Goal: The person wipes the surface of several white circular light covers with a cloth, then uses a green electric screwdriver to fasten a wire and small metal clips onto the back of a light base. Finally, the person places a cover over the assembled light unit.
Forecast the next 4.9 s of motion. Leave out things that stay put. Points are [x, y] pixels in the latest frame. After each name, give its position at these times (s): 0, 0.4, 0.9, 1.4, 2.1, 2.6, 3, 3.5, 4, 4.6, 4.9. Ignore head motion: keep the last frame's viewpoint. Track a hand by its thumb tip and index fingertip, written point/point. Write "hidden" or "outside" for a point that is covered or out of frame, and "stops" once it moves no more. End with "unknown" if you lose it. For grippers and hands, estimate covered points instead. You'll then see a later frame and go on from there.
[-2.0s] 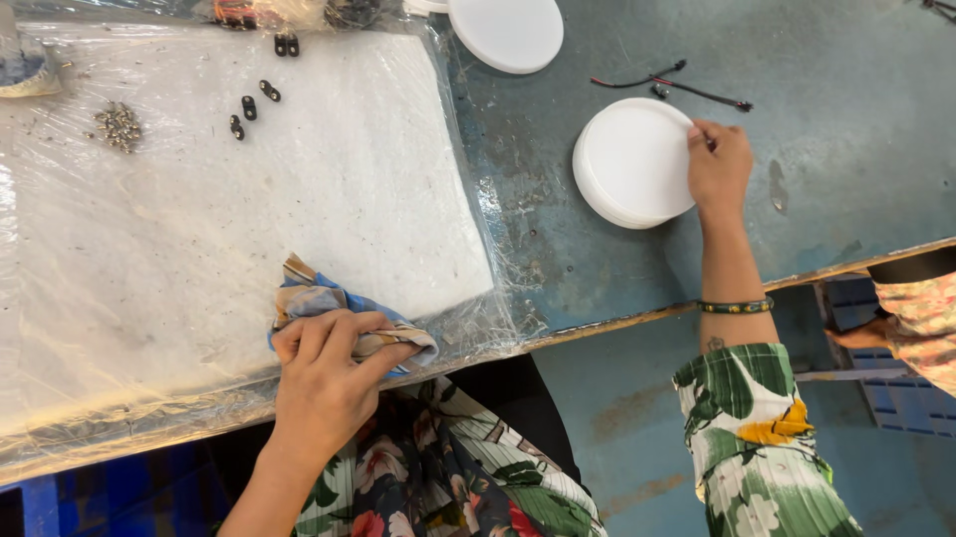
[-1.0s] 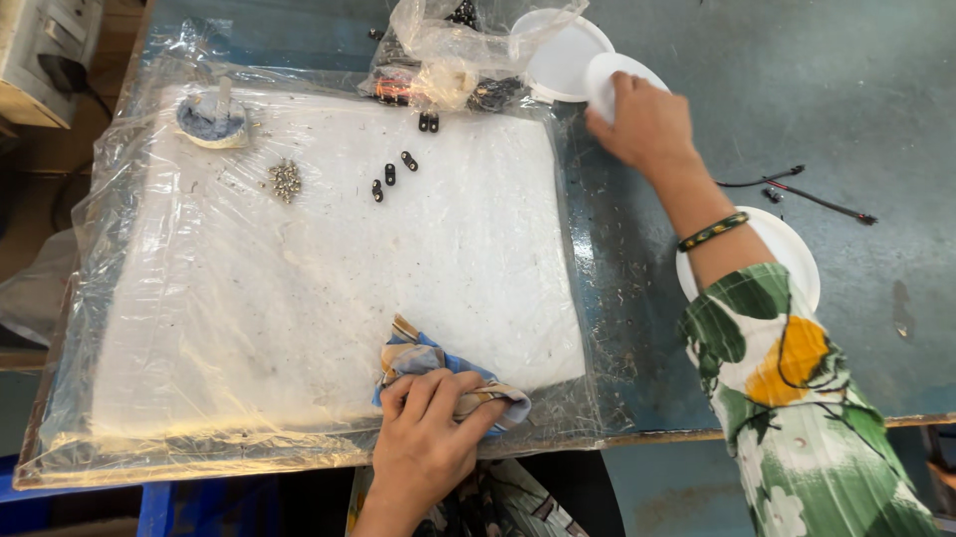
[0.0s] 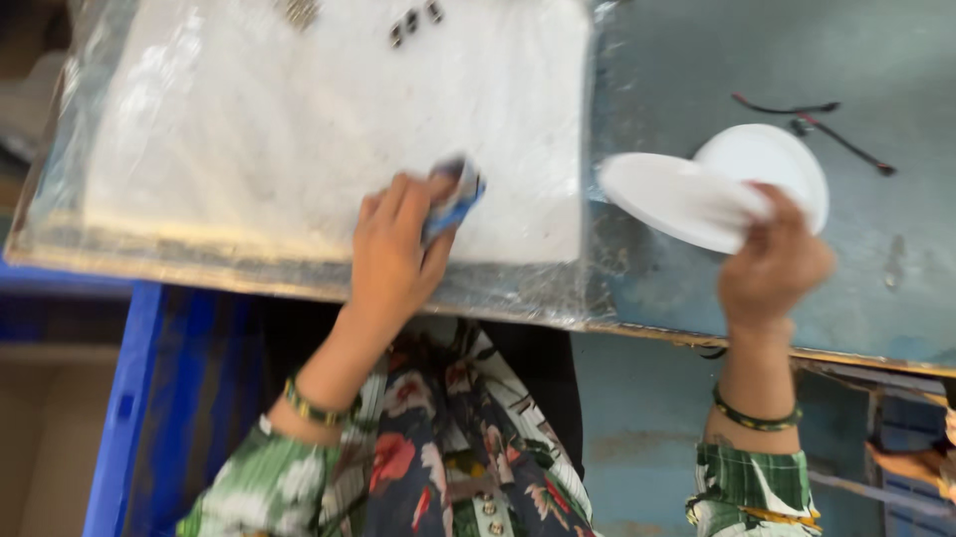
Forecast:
blue and brown checked cloth: [451, 198] [434, 179] [515, 118] [525, 129] [576, 87] [534, 192] [472, 120] [434, 162] [415, 83] [520, 232] [504, 207]
white round light cover: [690, 201] [569, 164] [586, 144] [606, 137] [627, 138] [622, 138] [622, 158] [618, 134] [618, 122] [616, 162] [601, 155]
left hand: [447, 225]/[449, 182] [452, 169]/[461, 139] [524, 134]/[521, 90] [552, 137]/[526, 96] [612, 69]/[605, 68] [601, 217]/[611, 211] [528, 167]/[543, 169] [491, 188]/[514, 182] [479, 137]/[495, 139] [575, 264]/[599, 261] [506, 223]/[523, 219]
right hand: [759, 199]/[760, 181] [642, 113]/[636, 77] [641, 99]/[624, 73] [651, 101]/[636, 72] [659, 117]/[643, 72] [684, 125]/[642, 78] [653, 135]/[643, 86] [649, 117]/[642, 76] [645, 122]/[645, 78] [652, 174]/[648, 120] [628, 156]/[643, 123]

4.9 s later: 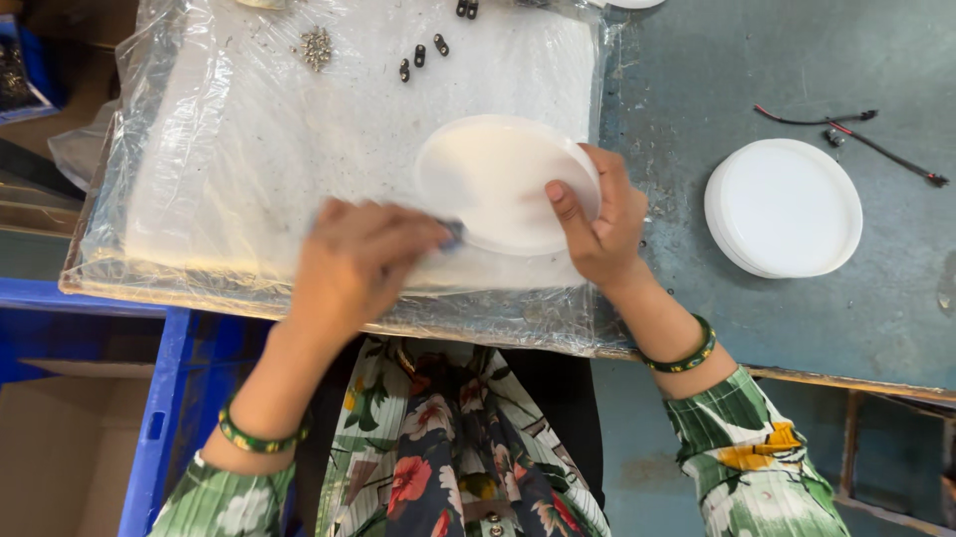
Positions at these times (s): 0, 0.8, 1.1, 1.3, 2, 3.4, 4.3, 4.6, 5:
blue and brown checked cloth: [426, 234] [375, 226] [388, 238] [397, 237] [371, 238] [377, 220] [566, 179] [587, 176] [588, 191]
white round light cover: [508, 185] [645, 213] [782, 220] [824, 223] [773, 258] stops
white round light cover: [630, 3] [630, 3] [630, 3] [630, 3] [630, 3] [630, 3] [683, 129] [686, 157] [686, 157]
white light base with black wire: hidden hidden hidden hidden hidden outside outside [909, 8] outside
left hand: [429, 250]/[444, 247] [379, 224]/[377, 217] [386, 238]/[383, 236] [395, 240]/[390, 235] [383, 240]/[379, 232] [386, 229]/[380, 208] [612, 196]/[616, 158] [622, 209]/[639, 171] [609, 220]/[628, 208]
right hand: [557, 184]/[577, 149] [689, 245]/[690, 232] unknown

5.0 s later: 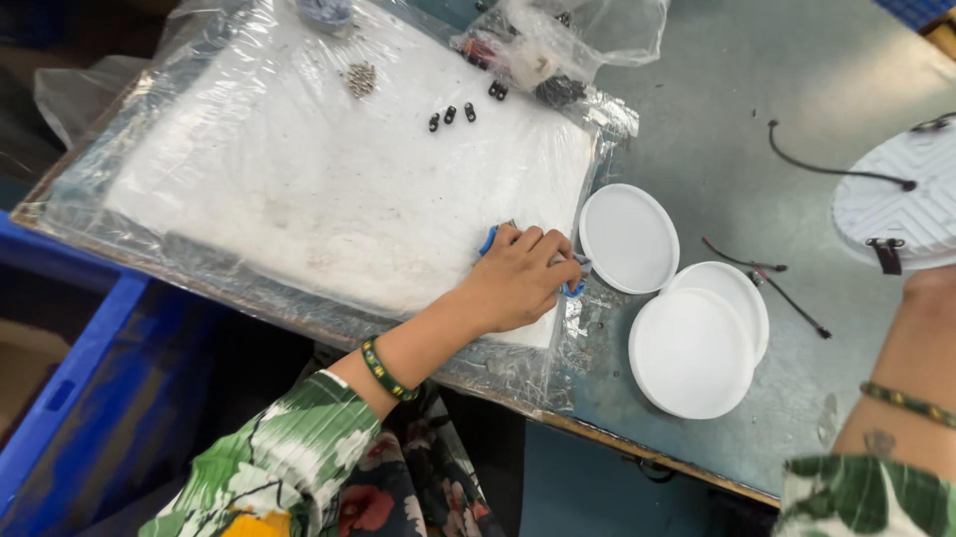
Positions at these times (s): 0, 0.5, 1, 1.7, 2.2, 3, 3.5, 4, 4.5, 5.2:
blue and brown checked cloth: [535, 260] [580, 152] [575, 182] stops
white light base with black wire: [904, 194] [777, 299] [462, 262] [457, 259] [447, 276] [434, 316] [463, 287] [483, 215] [466, 309] [476, 291]
left hand: [548, 291]/[568, 284] [584, 180]/[601, 141] [361, 490]/[363, 483] [418, 261]/[411, 238] [402, 484]/[433, 462] [462, 289]/[458, 276] [509, 222]/[488, 224] [513, 182]/[491, 178] [492, 257]/[479, 236] [501, 215]/[485, 190]
right hand: outside/[950, 181] [912, 378]/[860, 301] [563, 240]/[538, 227] [513, 283]/[538, 242] [458, 345]/[503, 266] [460, 360]/[490, 256] [519, 275]/[511, 216] [589, 219]/[544, 187] [496, 269]/[512, 243] [483, 301]/[480, 269]

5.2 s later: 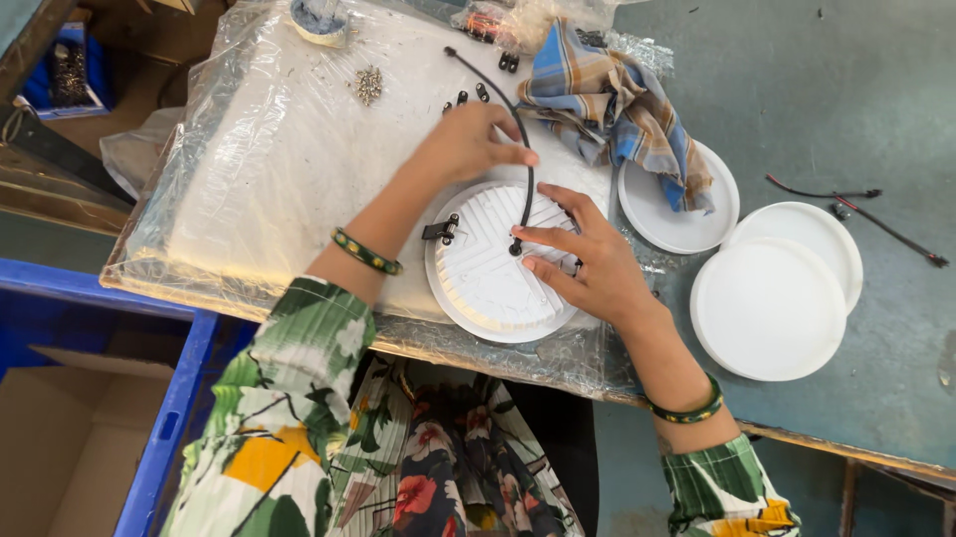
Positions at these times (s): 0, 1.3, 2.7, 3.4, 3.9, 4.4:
white light base with black wire: [506, 260] [502, 267] [508, 270] [502, 266] [469, 255] [461, 251]
small black clip: [447, 109] [510, 230] [526, 242] [518, 238] [490, 229] [463, 220]
left hand: [535, 171]/[513, 148] [499, 231]/[509, 219] [512, 239]/[515, 236] [508, 238]/[505, 234] [472, 230]/[468, 223] [460, 230]/[458, 220]
right hand: [526, 268]/[518, 234] [519, 270]/[515, 218] [525, 270]/[519, 224] [525, 345]/[558, 201] [517, 311]/[500, 180] outside

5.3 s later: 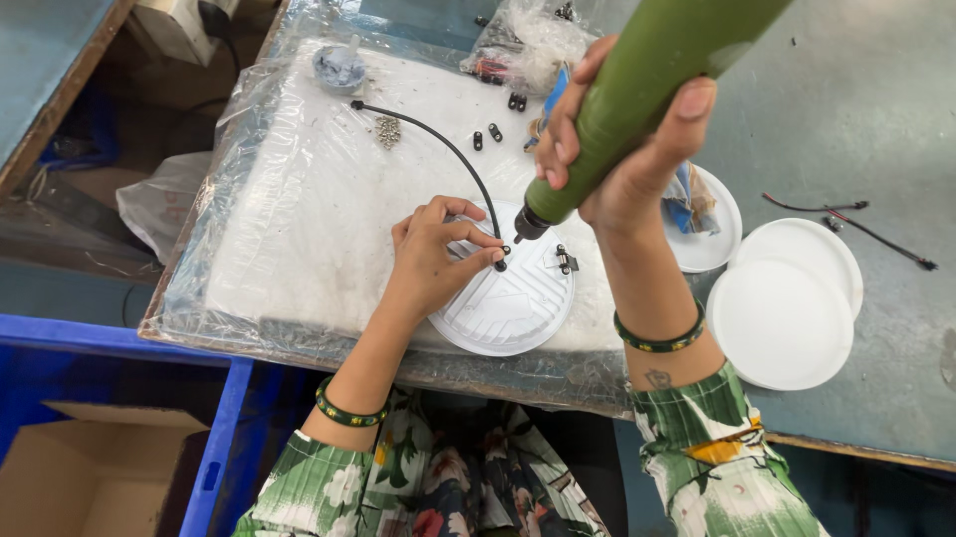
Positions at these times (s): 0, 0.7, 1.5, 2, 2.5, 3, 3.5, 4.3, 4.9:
white light base with black wire: [500, 279] [504, 279] [504, 279] [507, 277] [512, 276] [513, 276] [513, 278] [515, 268] [526, 279]
green electric screwdriver: [642, 82] [611, 96] [589, 120] [597, 105] [632, 123] [639, 124] [631, 118] [622, 115] [655, 116]
small black clip: [503, 249] [505, 249] [507, 249] [507, 247] [511, 251] [510, 249] [510, 251] [504, 239] [524, 254]
left hand: [498, 259]/[495, 249] [501, 259]/[497, 248] [502, 259]/[497, 248] [504, 259]/[500, 247] [513, 294]/[508, 242] [518, 295]/[510, 244] [518, 290]/[503, 251] [522, 287]/[502, 221] [534, 294]/[521, 243]
right hand: [713, 100]/[584, 93] [666, 119]/[561, 116] [655, 121]/[543, 114] [640, 133]/[536, 128] [720, 137]/[584, 122] [728, 132]/[597, 121] [563, 116]/[577, 120] [559, 139]/[574, 116] [605, 129]/[624, 104]

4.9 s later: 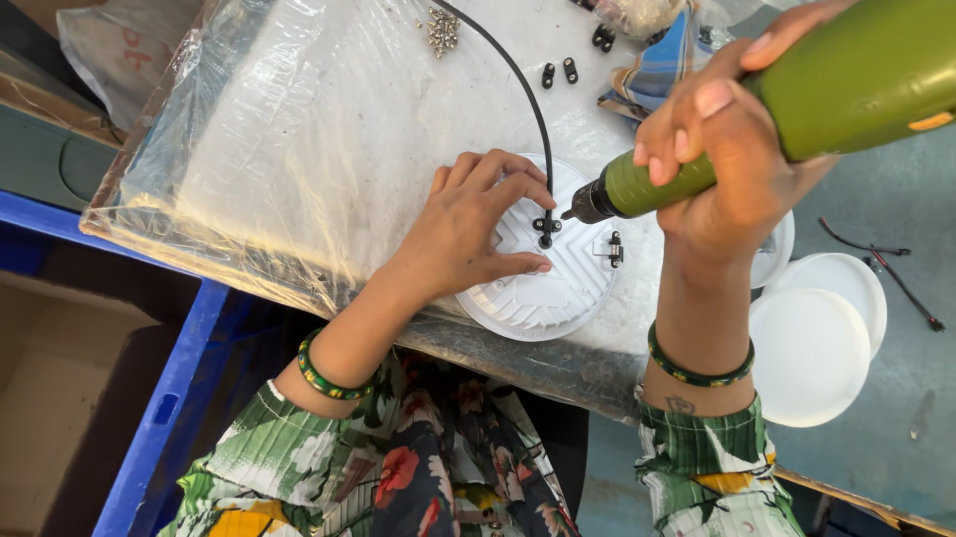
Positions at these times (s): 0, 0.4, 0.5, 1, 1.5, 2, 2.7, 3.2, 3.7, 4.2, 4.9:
green electric screwdriver: [792, 101] [802, 145] [800, 144] [785, 128] [779, 129] [770, 138] [811, 145] [813, 136] [842, 167] [882, 183] [937, 201]
small black clip: [547, 225] [549, 233] [548, 233] [545, 236] [546, 235] [546, 244] [548, 241] [550, 241] [418, 44] stops
left hand: [540, 270]/[542, 208] [538, 269]/[537, 220] [537, 267]/[536, 222] [536, 273]/[541, 220] [539, 273]/[542, 218] [535, 261]/[532, 227] [533, 246]/[538, 228] [532, 245]/[538, 228] [527, 244]/[530, 222] [535, 229]/[535, 210] [570, 86]/[567, 76]
right hand: [715, 99]/[755, 71] [911, 207]/[780, 100] [925, 213]/[763, 117] [869, 204]/[716, 119] [862, 210]/[717, 121] [853, 208]/[704, 117] [885, 219]/[734, 129] [865, 213]/[727, 127] outside/[781, 133] outside/[807, 151] [949, 282]/[819, 192]

